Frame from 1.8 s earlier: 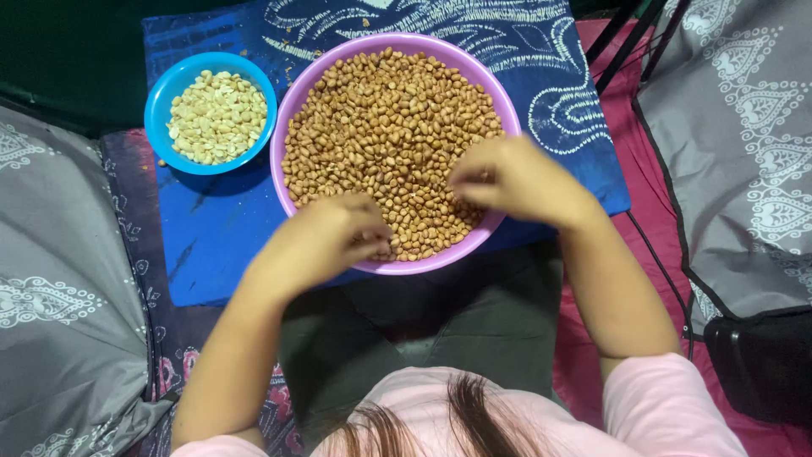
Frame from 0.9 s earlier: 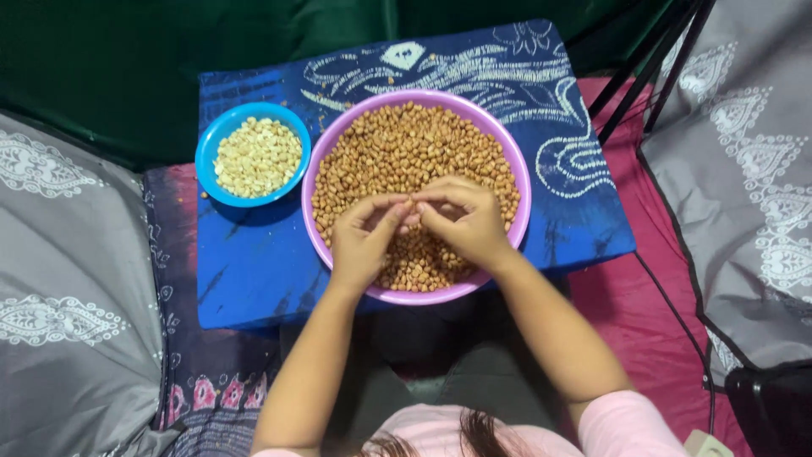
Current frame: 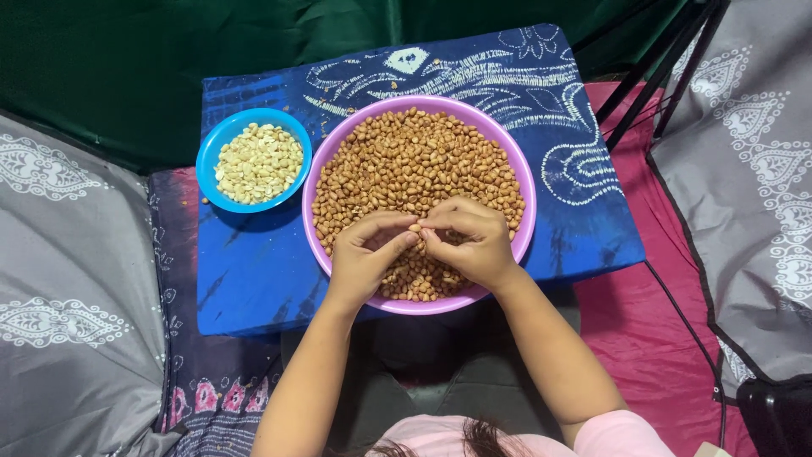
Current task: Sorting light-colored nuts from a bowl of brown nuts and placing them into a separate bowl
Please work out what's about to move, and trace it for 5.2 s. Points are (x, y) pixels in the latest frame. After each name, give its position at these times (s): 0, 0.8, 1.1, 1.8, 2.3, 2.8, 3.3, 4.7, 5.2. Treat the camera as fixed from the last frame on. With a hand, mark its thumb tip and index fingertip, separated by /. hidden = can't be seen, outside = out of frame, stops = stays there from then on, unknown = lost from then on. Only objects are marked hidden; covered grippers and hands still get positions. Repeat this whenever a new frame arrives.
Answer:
left hand: (416, 234)/(413, 214) (415, 237)/(411, 224) (423, 240)/(424, 232) (424, 240)/(420, 227) (418, 238)/(417, 224) (418, 240)/(415, 227) (417, 241)/(414, 225) (417, 243)/(414, 228) (416, 246)/(409, 234)
right hand: (421, 228)/(421, 224) (419, 232)/(419, 228) (421, 230)/(422, 231) (421, 233)/(422, 227) (425, 232)/(423, 224) (419, 232)/(421, 230) (421, 230)/(420, 231) (419, 235)/(419, 235) (438, 223)/(424, 224)

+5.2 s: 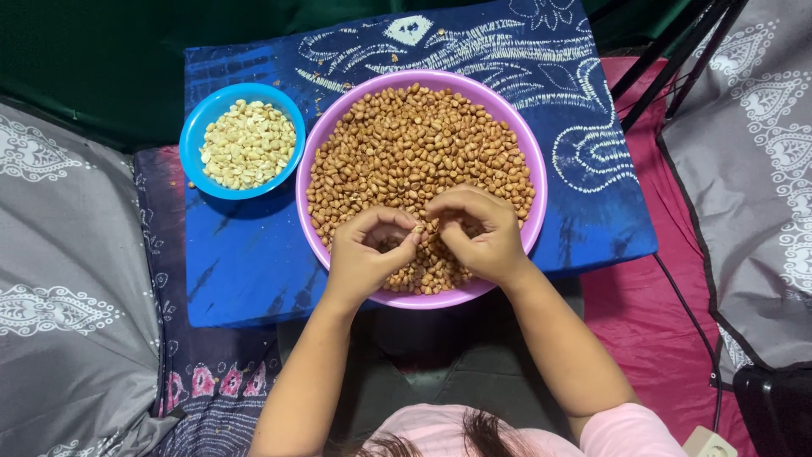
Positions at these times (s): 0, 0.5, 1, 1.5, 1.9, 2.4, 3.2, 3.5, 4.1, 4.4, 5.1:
left hand: (419, 237)/(411, 225) (416, 231)/(412, 219) (425, 238)/(420, 224) (415, 231)/(408, 207) (423, 229)/(417, 210) (417, 223)/(415, 211) (414, 226)/(413, 219) (420, 229)/(417, 222) (414, 227)/(416, 205) (412, 222)/(411, 203) (421, 230)/(421, 209)
right hand: (442, 214)/(428, 216) (424, 224)/(424, 221) (427, 221)/(429, 226) (420, 223)/(418, 220) (424, 218)/(425, 221) (420, 223)/(435, 213) (419, 225)/(443, 221) (424, 224)/(445, 223) (439, 212)/(431, 221) (423, 222)/(425, 222) (423, 220)/(448, 237)

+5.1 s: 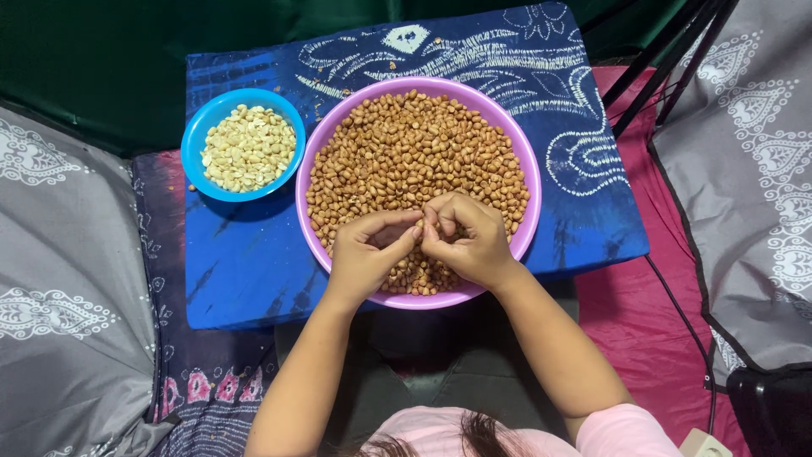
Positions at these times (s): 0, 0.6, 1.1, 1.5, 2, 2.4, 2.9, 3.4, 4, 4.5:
right hand: (421, 221)/(445, 238) (420, 222)/(445, 230) (425, 218)/(452, 233) (419, 223)/(436, 226) (430, 217)/(452, 231) (425, 217)/(423, 211) (419, 224)/(419, 222) stops

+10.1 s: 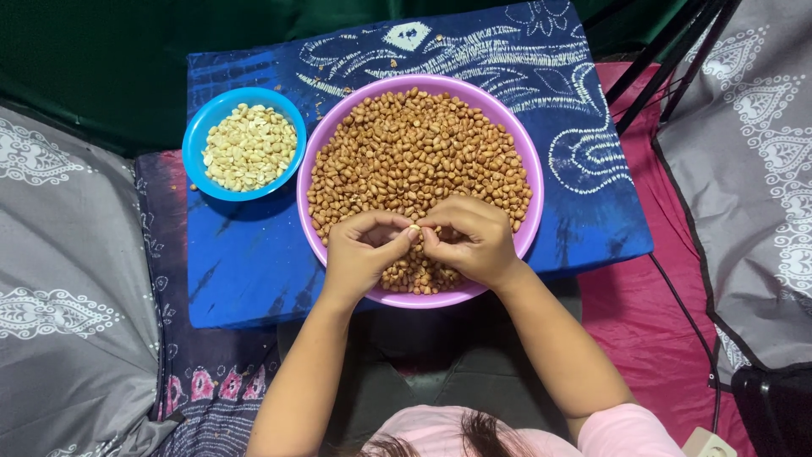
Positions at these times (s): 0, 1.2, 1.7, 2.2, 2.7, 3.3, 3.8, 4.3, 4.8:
right hand: (418, 224)/(420, 226) (422, 224)/(422, 227) (419, 222)/(420, 227) (418, 226)/(421, 229) (421, 227)/(426, 231) (417, 229)/(415, 218) (420, 218)/(421, 220) (433, 210)/(431, 218) (420, 222)/(422, 223)

